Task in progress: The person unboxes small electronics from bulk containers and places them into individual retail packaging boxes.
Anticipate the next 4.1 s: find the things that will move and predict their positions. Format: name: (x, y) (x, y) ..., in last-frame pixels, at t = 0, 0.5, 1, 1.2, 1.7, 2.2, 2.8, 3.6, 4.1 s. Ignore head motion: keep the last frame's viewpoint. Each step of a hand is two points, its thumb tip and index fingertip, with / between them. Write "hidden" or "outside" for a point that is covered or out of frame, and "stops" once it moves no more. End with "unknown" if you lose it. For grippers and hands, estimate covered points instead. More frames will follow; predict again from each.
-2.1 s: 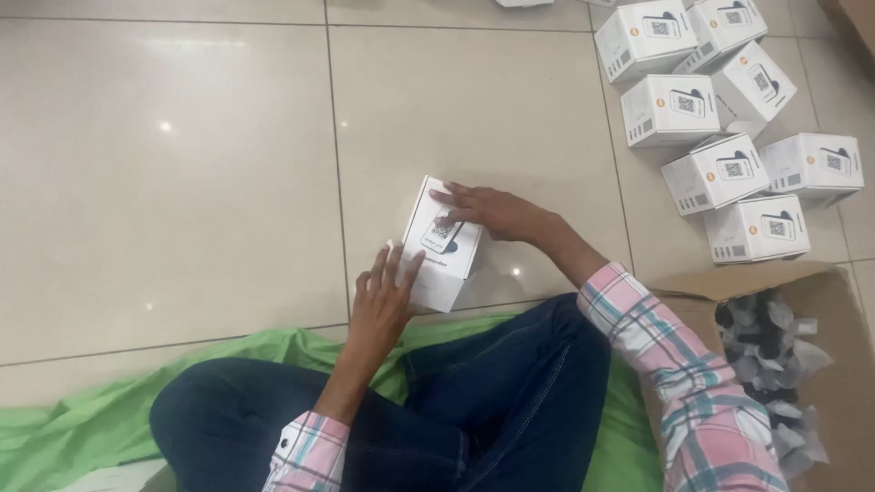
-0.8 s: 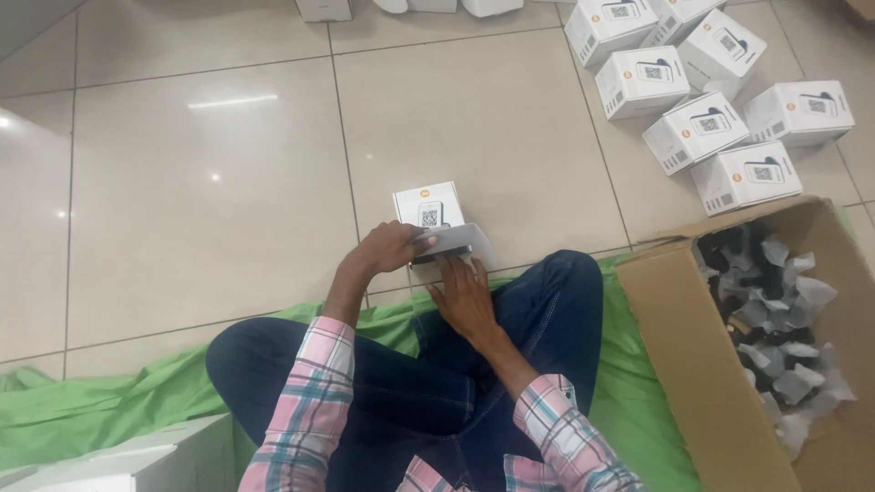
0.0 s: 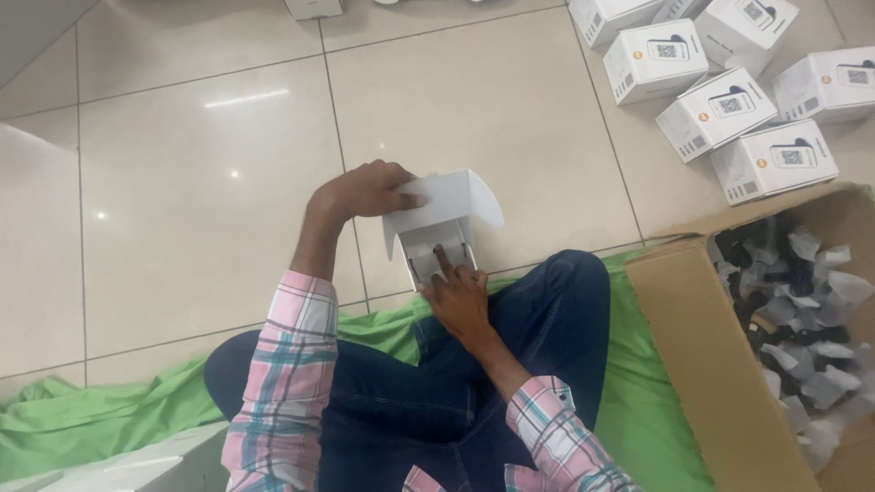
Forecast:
white retail box: (436, 246) (433, 239) (433, 239) (434, 236) (426, 234) (425, 236) (431, 241) (429, 227) (422, 224)
white cardboard insert: (433, 249) (433, 249) (433, 249) (433, 249) (433, 249) (419, 233) (425, 198) (537, 193) (545, 199)
left hand: (419, 198)/(411, 190) (397, 134)/(404, 118) (417, 148)/(423, 99) (414, 200)/(398, 158) (406, 264)/(396, 243) (408, 268)/(397, 244) (409, 267)/(397, 245) (455, 281)/(444, 263) (446, 279)/(436, 261)
right hand: (422, 288)/(438, 287) (421, 290)/(436, 287) (419, 290)/(433, 286) (422, 287)/(429, 273) (430, 241)/(423, 212) (433, 250)/(424, 219) (444, 207)/(443, 171) (553, 187)/(548, 193) (737, 252)/(729, 240)

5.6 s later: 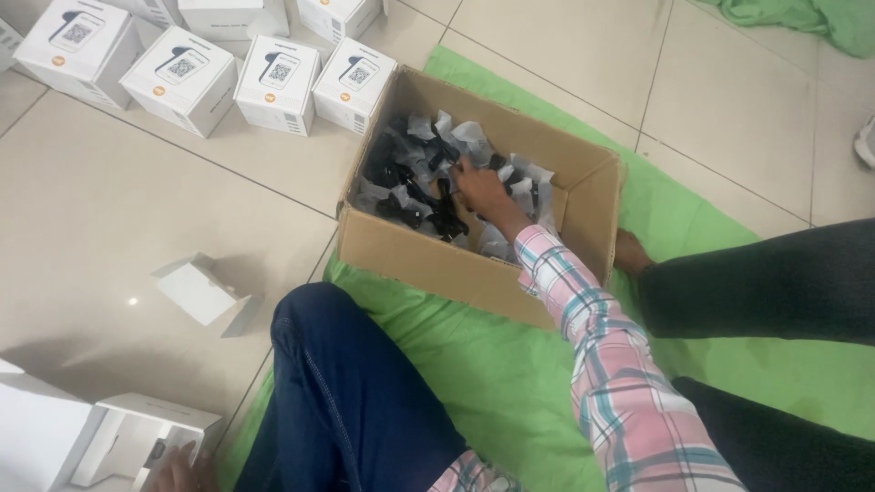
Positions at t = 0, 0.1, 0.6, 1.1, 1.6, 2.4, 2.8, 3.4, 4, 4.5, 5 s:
white retail box: (137, 440) (137, 440) (135, 446) (132, 441) (115, 455) (115, 455) (115, 455) (115, 455) (149, 444) stops
black cable in plastic wrap: hidden hidden (516, 159) (351, 290) outside (103, 479) (137, 472) (141, 464) (147, 450) (137, 454) (132, 461)
left hand: (205, 449)/(189, 444) (202, 448)/(190, 445) (212, 456)/(190, 440) (222, 436)/(191, 417) outside/(124, 472) (130, 491)/(106, 475) (160, 478)/(105, 473) (169, 461)/(118, 467) outside/(174, 478) (195, 489)/(172, 473) (190, 489)/(170, 466)
right hand: (462, 194)/(455, 171) (463, 190)/(458, 170) (526, 141)/(504, 140) (343, 298)/(335, 295) (162, 466)/(155, 431) (119, 468)/(73, 478) (140, 487)/(116, 448) (177, 472)/(145, 446) (183, 449)/(151, 431) (173, 448)/(132, 438) (160, 449)/(122, 440)

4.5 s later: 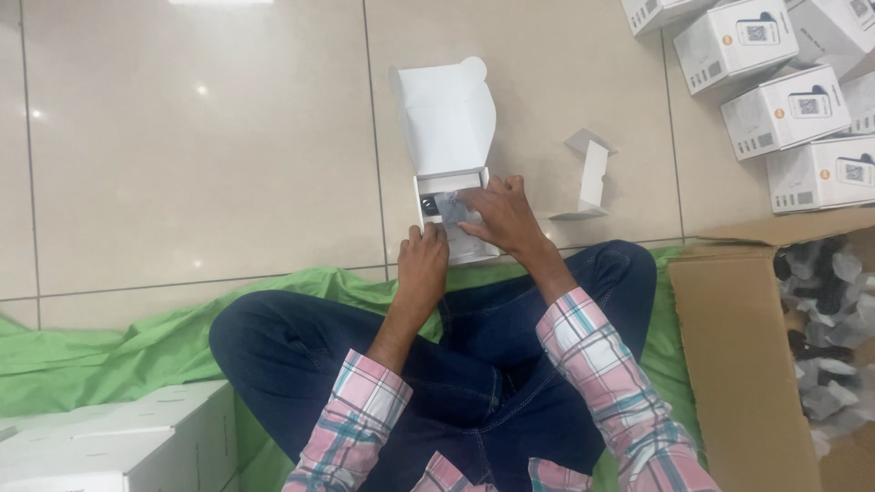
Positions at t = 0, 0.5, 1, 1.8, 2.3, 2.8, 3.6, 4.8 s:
white cardboard insert: (591, 175) (591, 175) (591, 175) (591, 175) (593, 161) (466, 225) (466, 215) (468, 205)
left hand: (434, 261)/(437, 237) (430, 257)/(438, 232) (429, 258)/(443, 224) (395, 153)/(375, 149) (422, 173)/(386, 151) (435, 237)/(424, 175) (429, 239)/(437, 178) (440, 233)/(440, 175)
right hand: (461, 228)/(459, 196) (456, 219)/(455, 191) (456, 215)/(453, 194) (517, 142)/(523, 126) (605, 178)/(630, 145) (474, 234)/(455, 221) (509, 226)/(487, 177) (511, 218)/(486, 183)

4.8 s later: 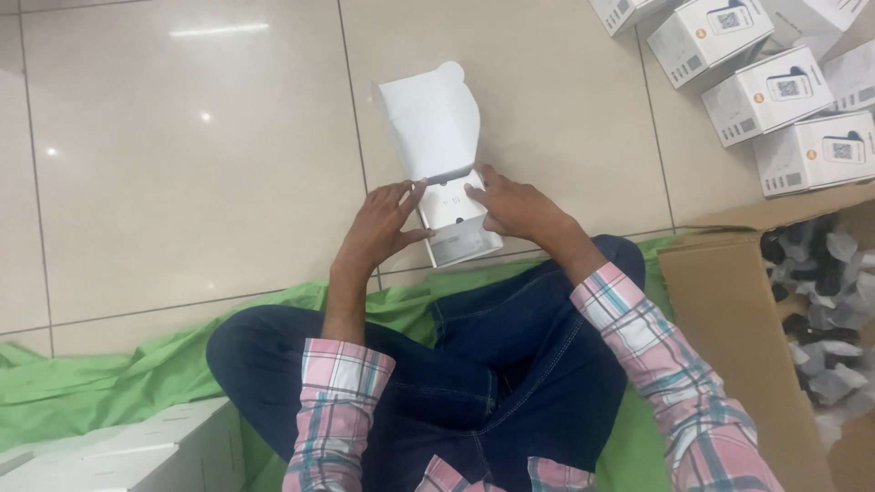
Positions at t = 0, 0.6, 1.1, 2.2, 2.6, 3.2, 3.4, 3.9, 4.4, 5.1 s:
white retail box: (455, 215) (451, 212) (454, 213) (459, 222) (456, 225) (459, 232) (463, 240) (452, 227) (448, 229) (445, 225)
left hand: (428, 238)/(424, 183) (424, 210)/(383, 184) (428, 210)/(405, 173) (426, 240)/(424, 182) (418, 231)/(423, 184) (435, 301)/(428, 217) (447, 310)/(434, 232) (443, 300)/(418, 232) (434, 274)/(412, 252) (429, 267)/(415, 248)
right hand: (495, 219)/(469, 187) (464, 234)/(447, 223) (461, 220)/(443, 212) (490, 221)/(479, 175) (493, 228)/(476, 179) (503, 237)/(492, 205) (499, 249)/(494, 221) (486, 245)/(498, 219) (480, 258)/(488, 237) (476, 263)/(486, 232)

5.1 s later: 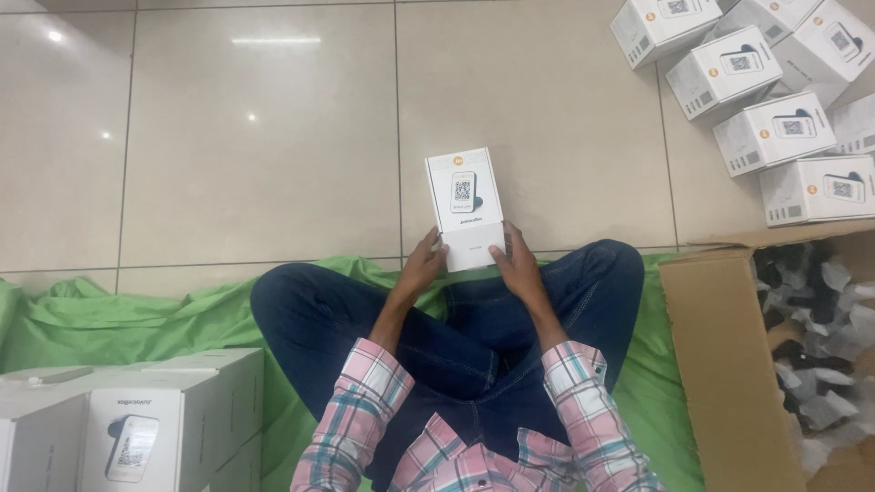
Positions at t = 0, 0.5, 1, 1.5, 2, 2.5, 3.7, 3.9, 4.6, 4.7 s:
white retail box: (466, 209) (470, 196) (471, 201) (382, 291) outside outside hidden hidden hidden hidden
white retail box: (774, 133) (774, 133) (774, 133) (774, 133) (774, 133) (774, 133) (774, 133) (774, 133) (790, 133) (792, 131)
left hand: (447, 246)/(435, 229) (451, 180)/(412, 145) (452, 216)/(436, 201) (351, 362)/(298, 322) outside outside (449, 275)/(451, 242) (438, 290)/(446, 262) (418, 312)/(420, 286) (419, 319)/(423, 291)
right hand: (491, 246)/(504, 219) (505, 233)/(514, 218) (511, 221)/(508, 209) (447, 301)/(436, 274) outside outside (822, 312)/(831, 296) (860, 326)/outside (823, 104)/outside (824, 103)/outside

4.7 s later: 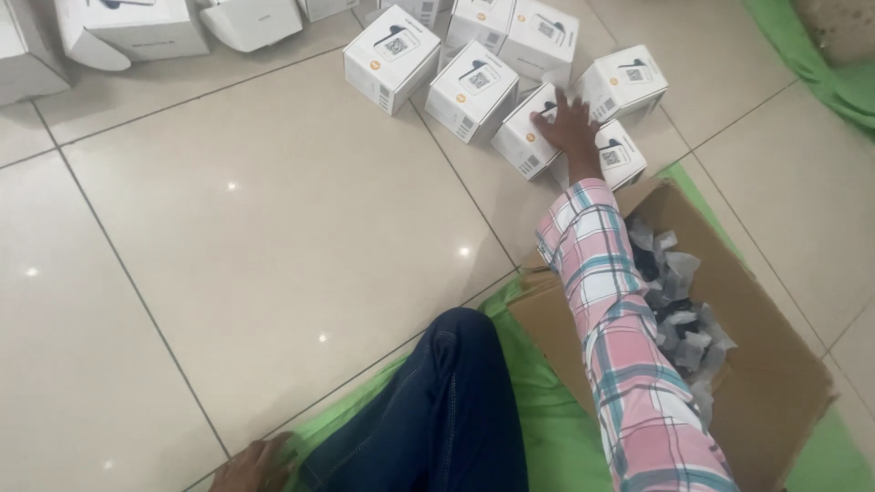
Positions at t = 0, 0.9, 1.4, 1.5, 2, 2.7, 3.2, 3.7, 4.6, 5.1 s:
white retail box: (535, 130) (314, 320) (313, 325) (313, 319) (290, 313) (311, 328) (302, 332) (306, 328) (305, 332) (313, 315)
white cardboard insert: hidden hidden hidden hidden hidden hidden (298, 343) (298, 343) (283, 310) (402, 243)
left hand: (292, 468)/(287, 432) (322, 407)/(268, 354) (337, 405)/(299, 338) (331, 381)/(321, 341) (302, 337)/(286, 349) (303, 340)/(291, 336) (226, 277)/(198, 243) (252, 283)/(233, 250) (266, 380)/(246, 351) (343, 373)/(328, 352)
right hand: (531, 113)/(563, 78) (312, 334)/(345, 301) (341, 326)/(366, 306) (355, 311)/(362, 310) (317, 400)/(312, 380) (305, 395)/(314, 359) (301, 392)/(312, 359) (305, 389)/(312, 362) (271, 285)/(294, 288) (425, 257)/(435, 232)

